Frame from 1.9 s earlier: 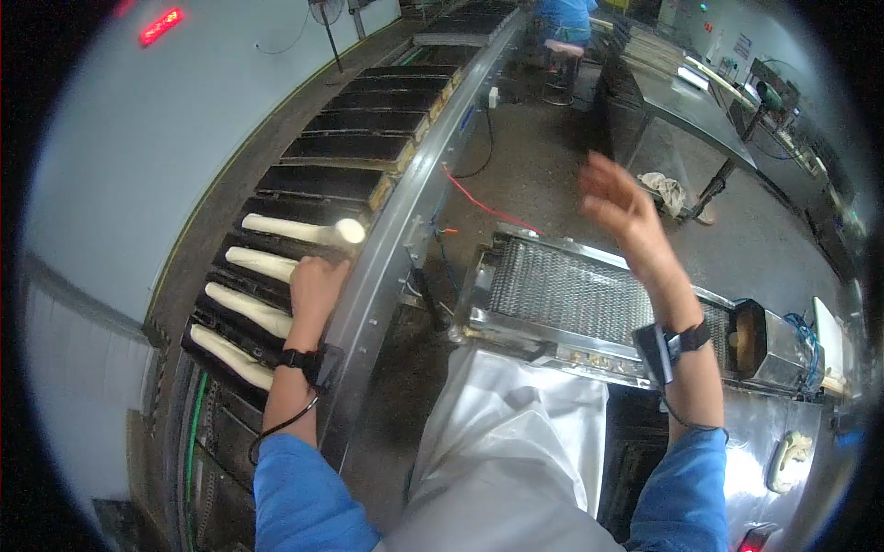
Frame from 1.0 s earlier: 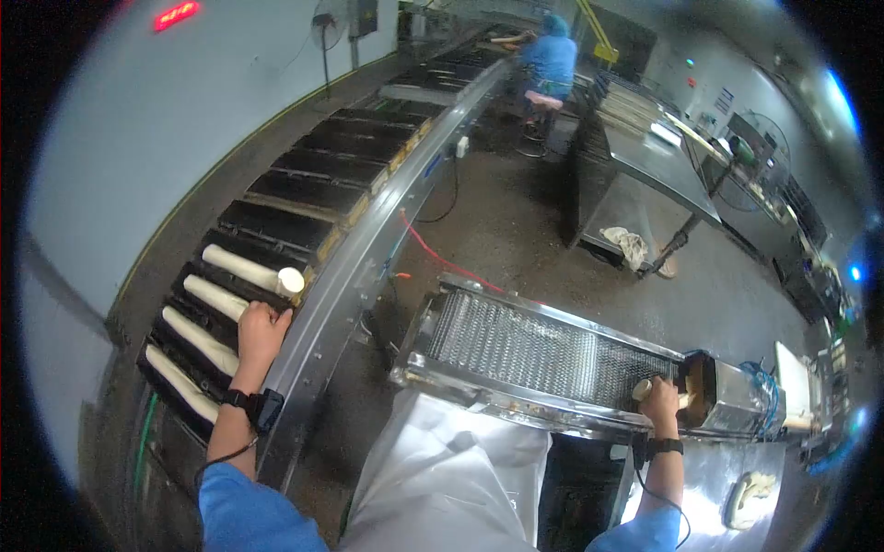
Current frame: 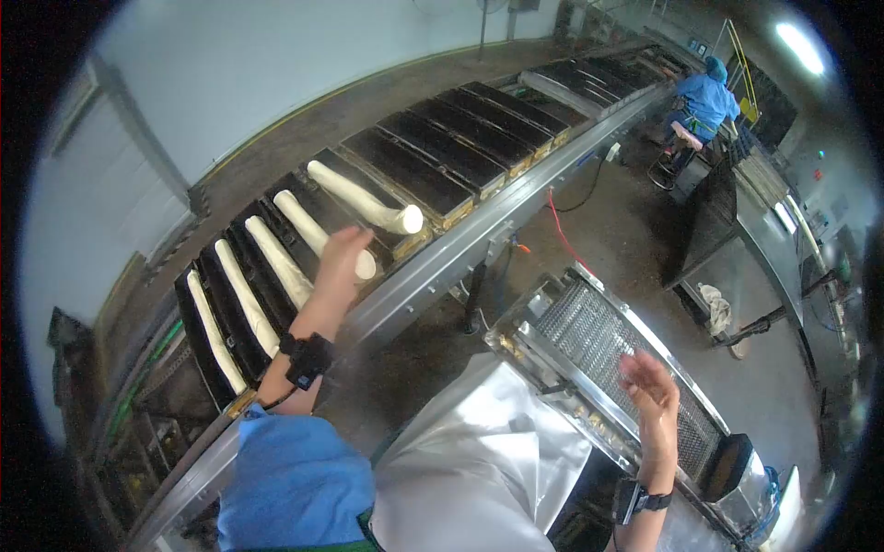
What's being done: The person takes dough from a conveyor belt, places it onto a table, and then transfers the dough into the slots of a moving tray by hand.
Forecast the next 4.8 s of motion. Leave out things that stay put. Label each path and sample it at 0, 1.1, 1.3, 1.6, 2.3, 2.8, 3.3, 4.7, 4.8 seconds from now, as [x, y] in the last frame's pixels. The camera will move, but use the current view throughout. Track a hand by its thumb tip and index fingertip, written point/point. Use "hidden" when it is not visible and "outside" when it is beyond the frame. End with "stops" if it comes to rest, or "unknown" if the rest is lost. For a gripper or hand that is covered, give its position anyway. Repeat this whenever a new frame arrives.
pale dough log: hidden [729, 451] [729, 451] [729, 451] [729, 451] [708, 405] [695, 478] [707, 551] [707, 551]
pale dough log: hidden hidden hidden hidden hidden hidden [730, 451] [710, 438] [698, 473]
left hand: [367, 230]/[358, 227] [321, 260]/[322, 228] [456, 278]/[468, 266] [490, 264]/[506, 245] [508, 243]/[520, 226] [515, 237]/[526, 223] stops
right hand: [629, 391]/[639, 351] [662, 430]/[679, 417] [686, 456]/[706, 457] [669, 517]/[686, 524] [680, 446]/[706, 425] [640, 383]/[648, 371] [687, 539]/[688, 544] [703, 463]/[716, 462] [697, 525]/[704, 524]

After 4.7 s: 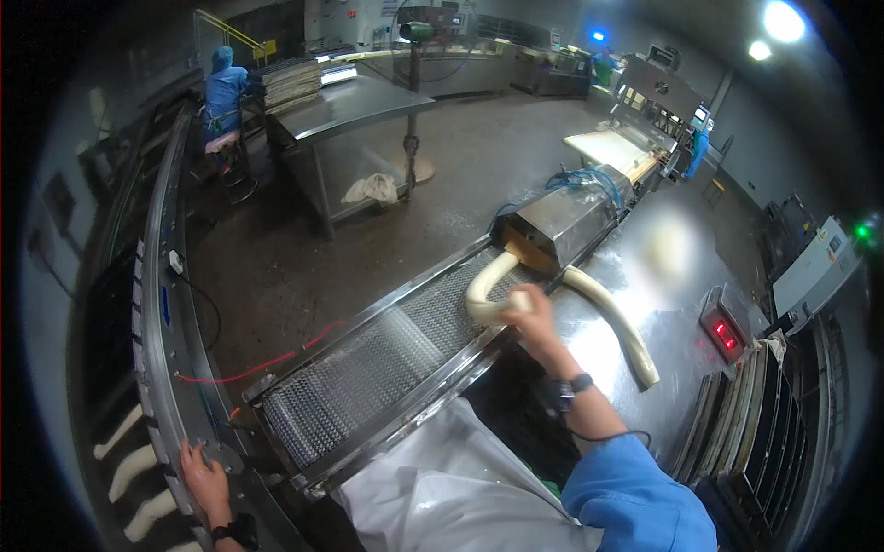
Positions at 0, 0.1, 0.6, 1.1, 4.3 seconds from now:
pale dough log: [479, 293] [517, 302] [606, 324] [594, 318] hidden
pale dough log: hidden hidden hidden [506, 259] [343, 375]
left hand: [210, 466]/[197, 449] [210, 467]/[198, 450] [211, 469]/[200, 453] [217, 476]/[205, 463] outside
right hand: [504, 315]/[510, 295] [579, 314]/[582, 303] [629, 369]/[639, 350] [604, 367]/[617, 346] [296, 443]/[293, 424]

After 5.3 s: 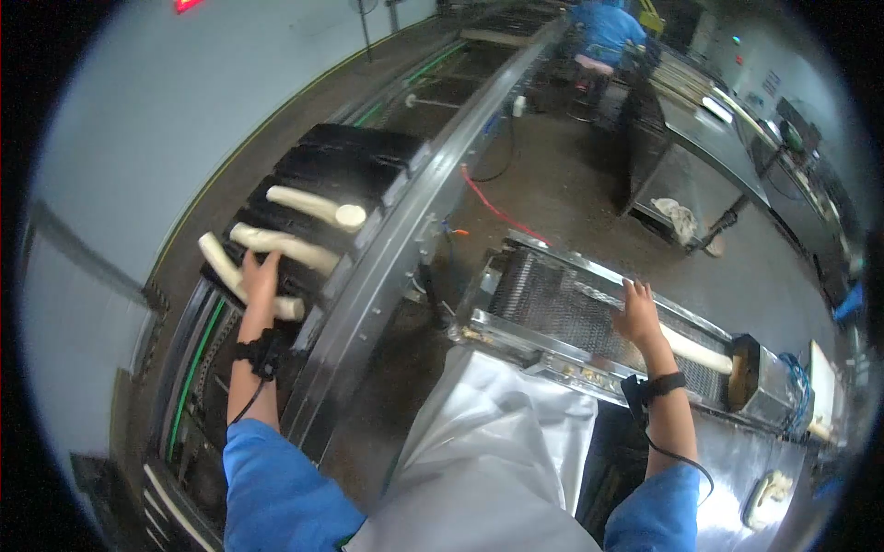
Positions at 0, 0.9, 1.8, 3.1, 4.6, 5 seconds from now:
pale dough log: [287, 247] [239, 315] [239, 315] hidden hidden hidden
pale dough log: [315, 207] [272, 266] [240, 292] [250, 292] hidden hidden
pale dough log: [684, 346] [479, 136] [272, 265] [272, 265] hidden hidden
pale dough log: hidden [775, 374] [697, 347] [302, 220] hidden hidden
left hand: [273, 252]/[255, 247] [311, 279]/[297, 257] [278, 310]/[259, 305] [359, 259]/[360, 229] [433, 219]/[439, 200] [428, 219]/[434, 201]
right hand: [615, 313]/[620, 275] [624, 180]/[598, 92] [675, 343]/[679, 332] [676, 390]/[696, 388] [667, 340]/[677, 317] [622, 314]/[623, 304]

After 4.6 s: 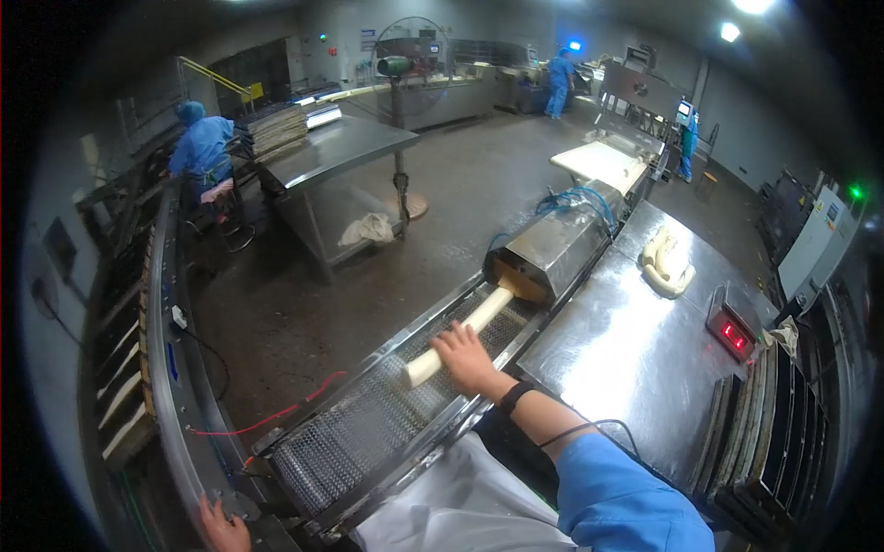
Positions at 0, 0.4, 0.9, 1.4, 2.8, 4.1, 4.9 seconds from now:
pale dough log: [459, 335] [453, 346] [543, 365] [638, 370] [638, 370] [614, 364] [181, 487]
pale dough log: hidden hidden hidden [501, 309] [555, 348] [591, 369] [208, 482]
left hand: [234, 524]/[218, 507] [233, 524]/[218, 509] [232, 524]/[219, 507] [235, 528]/[220, 510] [230, 521]/[220, 504] [231, 520]/[221, 506] outside/[245, 545]
right hand: [453, 361]/[435, 338] [399, 408]/[389, 402] [613, 379]/[619, 373] [594, 385]/[599, 373] [622, 379]/[623, 371] [619, 437]/[626, 397] outside/[160, 494]

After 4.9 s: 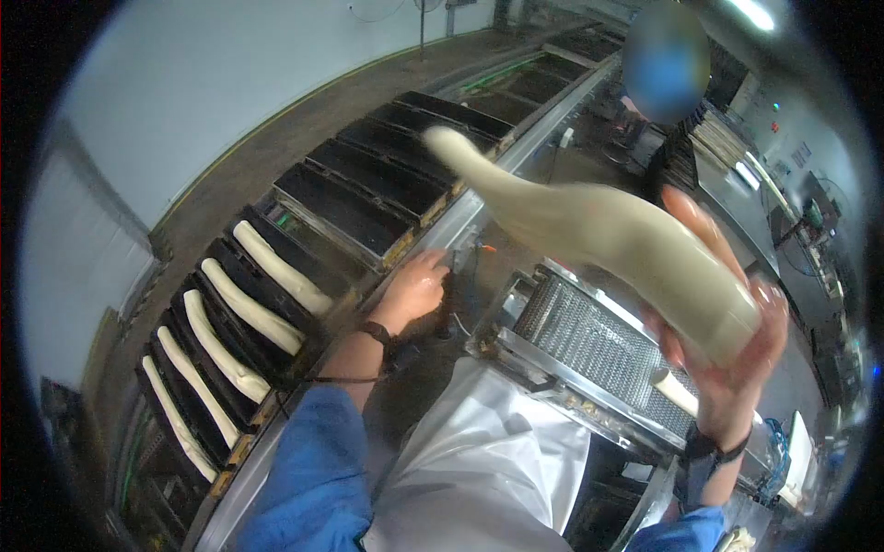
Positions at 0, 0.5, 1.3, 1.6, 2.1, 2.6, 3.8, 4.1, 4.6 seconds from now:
pale dough log: [594, 221] [345, 208] [345, 208] [345, 208] [345, 208] [343, 195] [400, 159] stops
pale dough log: [580, 241] [300, 241] [300, 241] [300, 241] [283, 247] [391, 164] stops
pale dough log: [677, 392] [674, 389] [537, 144] [397, 170] [397, 170] [397, 170] [412, 164] [440, 134] [442, 122]
pale dough log: hidden hidden hidden [724, 290] [737, 316] [731, 296] [665, 289] [648, 246] [495, 99]
left hand: [438, 283]/[445, 272] [436, 283]/[442, 271] [476, 234]/[482, 225] [487, 226]/[492, 213] [271, 243]/[257, 257] [369, 220]/[346, 215] [409, 213]/[396, 209] [458, 186]/[433, 206] [461, 180]/[440, 202]
right hand: [759, 302]/[684, 231] [615, 360]/[629, 336] [693, 145]/[686, 101] [646, 228]/[651, 189] [707, 309]/[718, 289] [713, 296]/[716, 279] [621, 290]/[631, 282] [628, 238]/[632, 235] [615, 160]/[617, 119]

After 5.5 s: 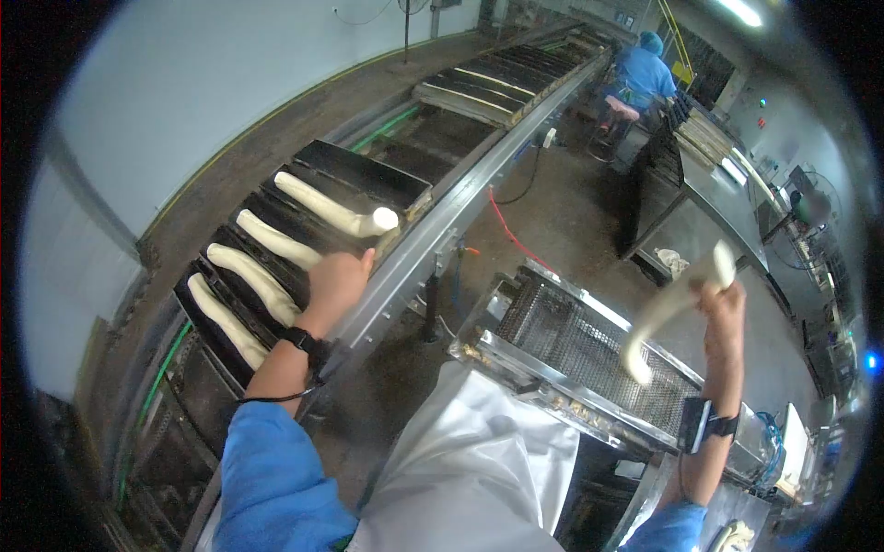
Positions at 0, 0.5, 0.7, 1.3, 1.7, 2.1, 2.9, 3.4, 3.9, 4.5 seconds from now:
pale dough log: [283, 244] [250, 278] [314, 417] [314, 417] [314, 417] hidden hidden hidden hidden hidden
pale dough log: [331, 210] [331, 210] [331, 210] [247, 278] [232, 328] hidden hidden hidden hidden hidden
pale dough log: [664, 306] [348, 226] [348, 226] [348, 226] [348, 226] [348, 226] hidden hidden hidden hidden
pale dough log: hidden hidden [712, 409] [712, 409] [712, 409] [707, 400] [680, 477] [682, 549] stops
left hand: [371, 252]/[350, 277] [339, 280]/[317, 301] [321, 287]/[307, 279] [275, 316]/[278, 280] [400, 302]/[420, 290] [437, 276]/[448, 261] [444, 256]/[455, 241] [458, 255]/[468, 239] [469, 259]/[470, 241] [470, 260]/[473, 242]
right hand: [692, 284]/[694, 269] [628, 312]/[640, 249] [645, 384]/[666, 358] [674, 462]/[690, 458] [665, 442]/[687, 408] [658, 404]/[676, 376] [665, 538]/[671, 538] [659, 540]/[672, 536] [680, 484]/[695, 486] [663, 403]/[678, 383]

